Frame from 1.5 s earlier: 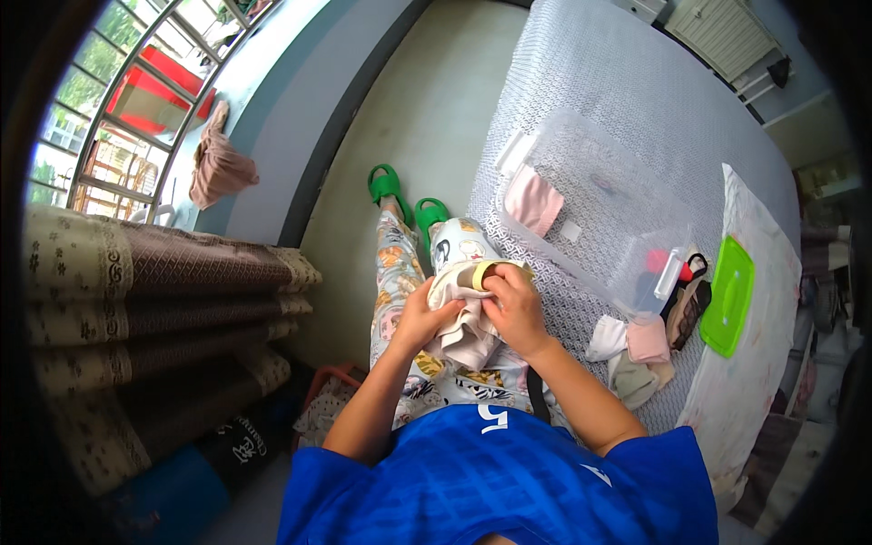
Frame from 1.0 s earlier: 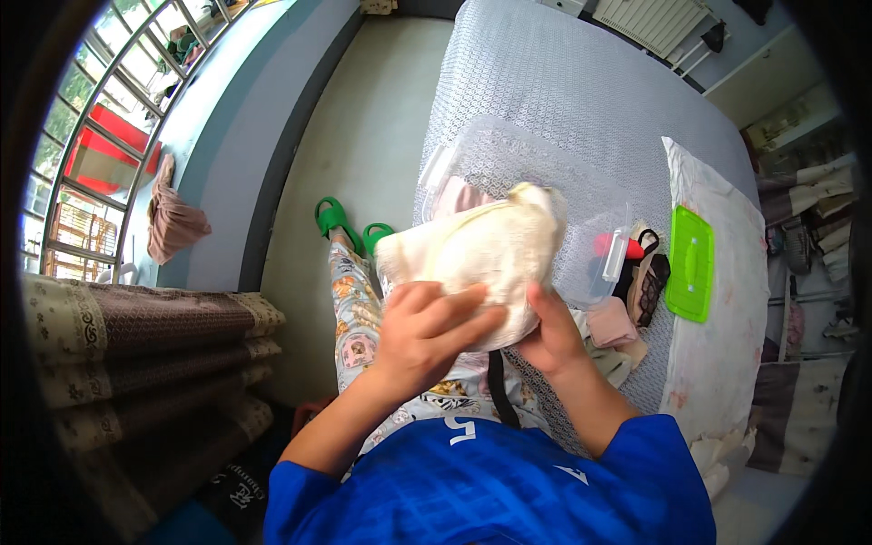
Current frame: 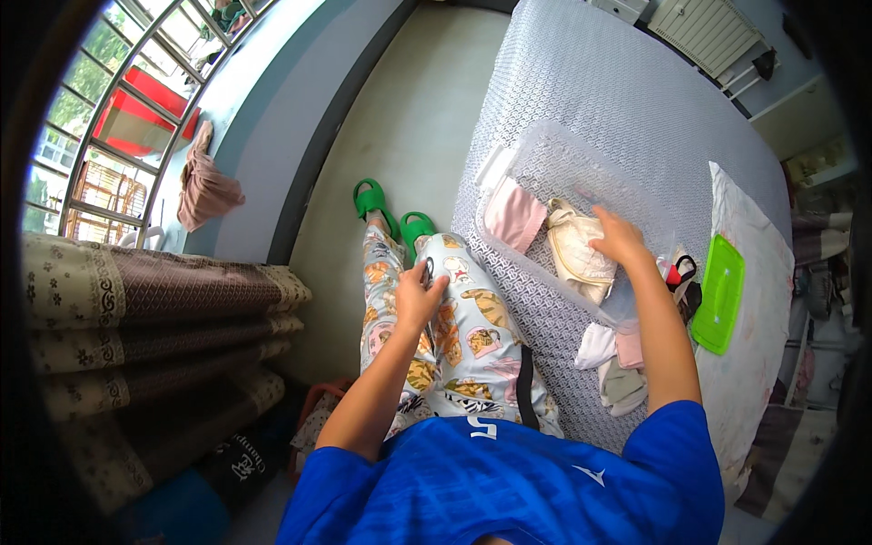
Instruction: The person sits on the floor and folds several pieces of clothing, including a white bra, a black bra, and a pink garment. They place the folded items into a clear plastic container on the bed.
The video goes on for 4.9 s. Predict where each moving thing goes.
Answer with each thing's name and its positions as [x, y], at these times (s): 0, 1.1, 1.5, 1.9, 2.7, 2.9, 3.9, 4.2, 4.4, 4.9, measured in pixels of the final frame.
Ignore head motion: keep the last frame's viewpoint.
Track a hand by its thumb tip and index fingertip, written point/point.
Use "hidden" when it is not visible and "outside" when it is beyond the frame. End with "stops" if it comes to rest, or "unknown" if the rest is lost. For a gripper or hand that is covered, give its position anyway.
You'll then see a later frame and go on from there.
left hand: [446, 278]/[423, 263] [432, 254]/[432, 254] [427, 266]/[437, 266] [425, 270]/[439, 270] [403, 313]/[396, 298] [396, 305]/[390, 292] [433, 253]/[421, 244] [456, 281]/[437, 257] [454, 285]/[440, 260] [381, 295]/[378, 288]
right hand: [592, 245]/[597, 208] [457, 313]/[462, 276] [433, 286]/[442, 244] [436, 268]/[449, 229] [464, 289]/[479, 259] [463, 289]/[477, 260] [470, 278]/[483, 252] [471, 275]/[484, 251] [468, 275]/[479, 249] [423, 275]/[424, 260]

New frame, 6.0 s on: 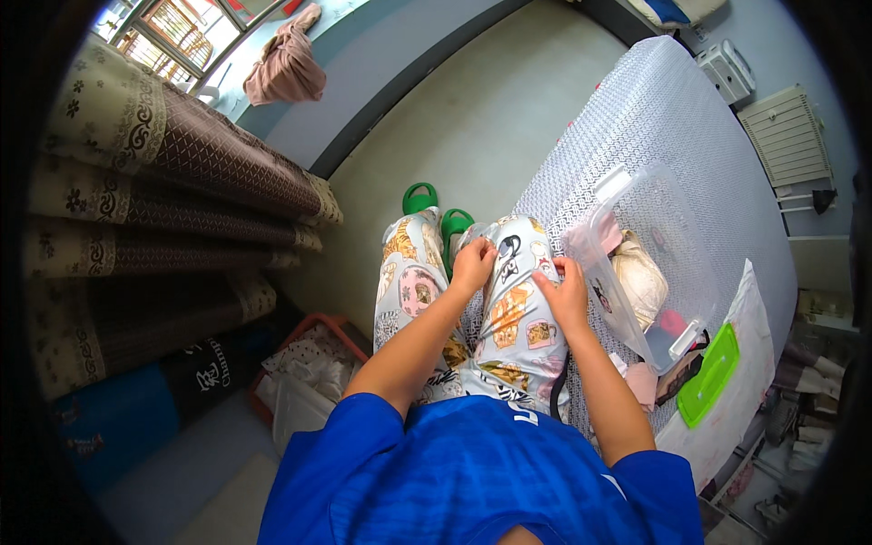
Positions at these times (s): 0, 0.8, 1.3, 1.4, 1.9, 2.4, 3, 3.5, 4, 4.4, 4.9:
black lace and beige bra: [679, 377] [679, 377] [679, 377] [679, 377] [679, 377] [680, 361] [678, 367] [681, 368] [681, 363] [754, 371] [759, 343]
left hand: [495, 253]/[488, 254] [526, 272]/[507, 240] [512, 272]/[500, 244] [508, 262]/[497, 240] [470, 229]/[475, 218] [465, 235]/[476, 241] [478, 230]/[484, 240] [477, 234]/[480, 241] [487, 244]/[484, 244] [494, 246]/[487, 237] [518, 246]/[492, 250]
right hand: [539, 277]/[554, 266] [556, 300]/[560, 297] [551, 304]/[554, 300] [551, 305]/[555, 302] [599, 388]/[601, 384] [652, 368]/[675, 369] [651, 377]/[674, 370] [653, 377]/[674, 371] [676, 383]/[687, 379] [754, 388]/[758, 391] [760, 363]/[769, 362]

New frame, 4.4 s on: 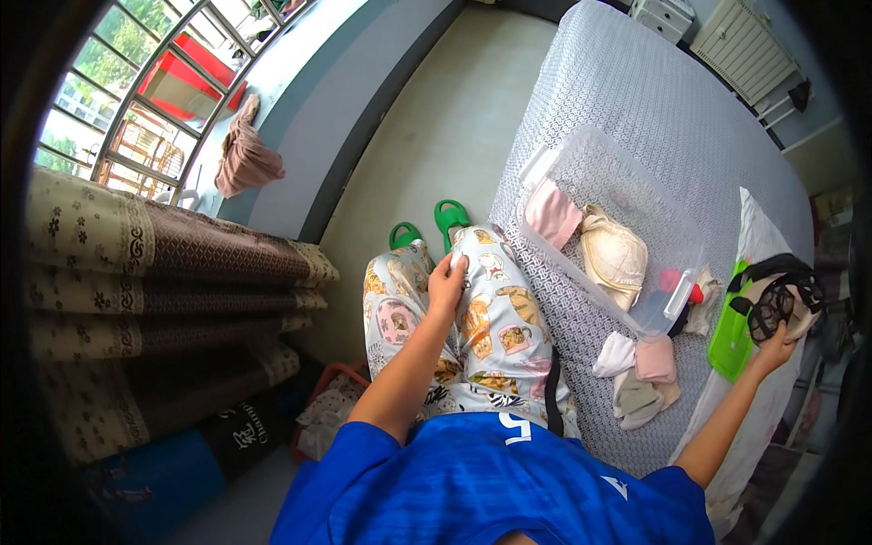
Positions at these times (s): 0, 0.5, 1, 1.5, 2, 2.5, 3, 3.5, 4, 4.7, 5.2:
black lace and beige bra: [779, 302] [771, 271] [770, 261] [756, 258] [744, 244] [742, 243] [737, 248] [739, 263] [327, 339] [301, 394] [308, 389]
left hand: [464, 261]/[459, 254] [483, 255]/[467, 265] [479, 260]/[458, 271] [455, 259]/[467, 266] [457, 263]/[462, 267] [464, 279]/[468, 285] [443, 273]/[441, 272] [393, 287]/[388, 273] [321, 362]/[334, 298] [275, 387]/[290, 354] [273, 375]/[290, 352]
right hand: [784, 320]/[790, 322] [778, 292]/[789, 287] [778, 281]/[787, 277] [767, 286]/[776, 276] [755, 276]/[757, 266] [750, 276]/[752, 266] [748, 281]/[750, 272] [751, 299]/[754, 288] [373, 362]/[355, 319] [386, 281]/[401, 284] [400, 257]/[402, 263]

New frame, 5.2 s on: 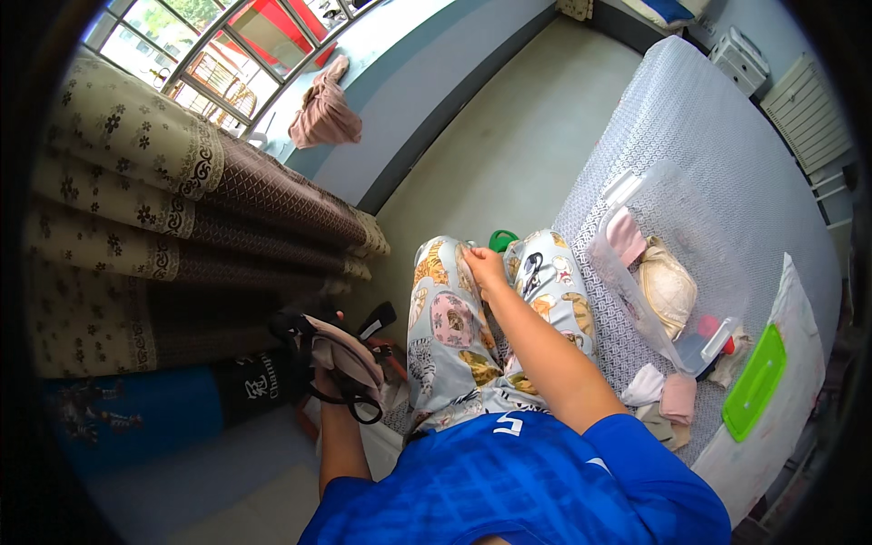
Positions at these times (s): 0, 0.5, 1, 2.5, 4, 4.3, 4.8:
black lace and beige bra: [341, 358] [354, 360] [555, 330] [582, 374] stops
left hand: [306, 338]/[329, 318] [328, 334]/[347, 316] [508, 289]/[508, 269] [518, 258]/[516, 260] [531, 262]/[525, 275] [519, 266]/[516, 270] [518, 277]/[520, 280]
right hand: [460, 248]/[460, 254] [452, 258]/[460, 255] [562, 329]/[561, 300] [589, 349]/[586, 334] stops

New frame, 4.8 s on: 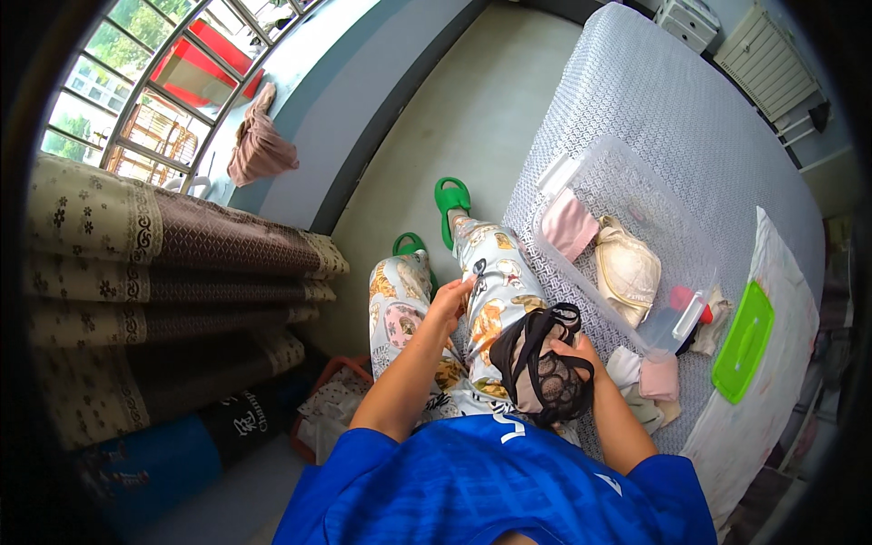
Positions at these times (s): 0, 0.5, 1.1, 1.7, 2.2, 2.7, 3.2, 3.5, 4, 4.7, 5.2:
black lace and beige bra: [544, 365] [544, 366] [540, 366] [540, 364] [544, 361] [533, 349] [516, 273] [515, 260] [501, 270] [494, 294] [441, 285]
left hand: [473, 277]/[477, 279] [411, 300]/[418, 300] [389, 312]/[402, 305] [402, 300]/[403, 292] [482, 268]/[475, 274] [468, 274]/[473, 279] [462, 308]/[477, 264] [468, 302]/[467, 268] [496, 345]/[474, 250] [434, 357]/[436, 280] [414, 286]/[423, 239]
right hand: [551, 343]/[545, 328] [550, 343]/[545, 329] [549, 345]/[543, 329] [550, 341]/[543, 327] [551, 336]/[544, 324] [549, 327]/[544, 312] [567, 261]/[546, 238] [528, 283]/[539, 243] [490, 314]/[505, 263] [527, 284]/[505, 249] [500, 318]/[497, 222]

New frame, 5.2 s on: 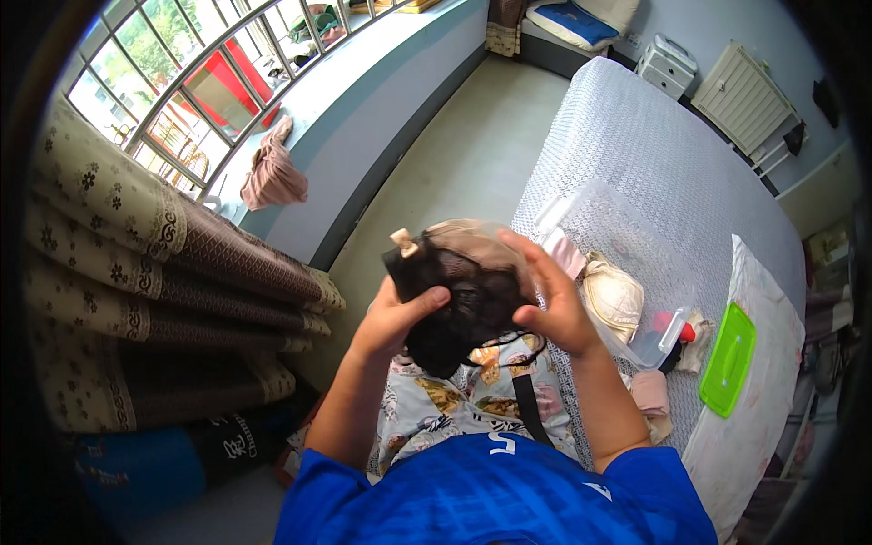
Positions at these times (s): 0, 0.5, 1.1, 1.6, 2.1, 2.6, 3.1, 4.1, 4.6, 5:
black lace and beige bra: [465, 293] [467, 263] [400, 219] [475, 276] [441, 272] [509, 318] [632, 294] stops
left hand: [443, 292]/[447, 257] [464, 300]/[461, 271] [396, 236]/[384, 217] [486, 311]/[451, 253] [410, 266]/[430, 245] [502, 329]/[506, 295] [528, 336]/[533, 306] [566, 318]/[578, 292] [560, 320]/[573, 298] [556, 316]/[571, 295]
right hand: [517, 315]/[510, 243] [526, 274]/[497, 226] [522, 306]/[506, 277] [509, 288]/[485, 256] [530, 313]/[533, 281] [514, 328]/[535, 277] [637, 316]/[640, 294] [707, 465]/[716, 452] unknown

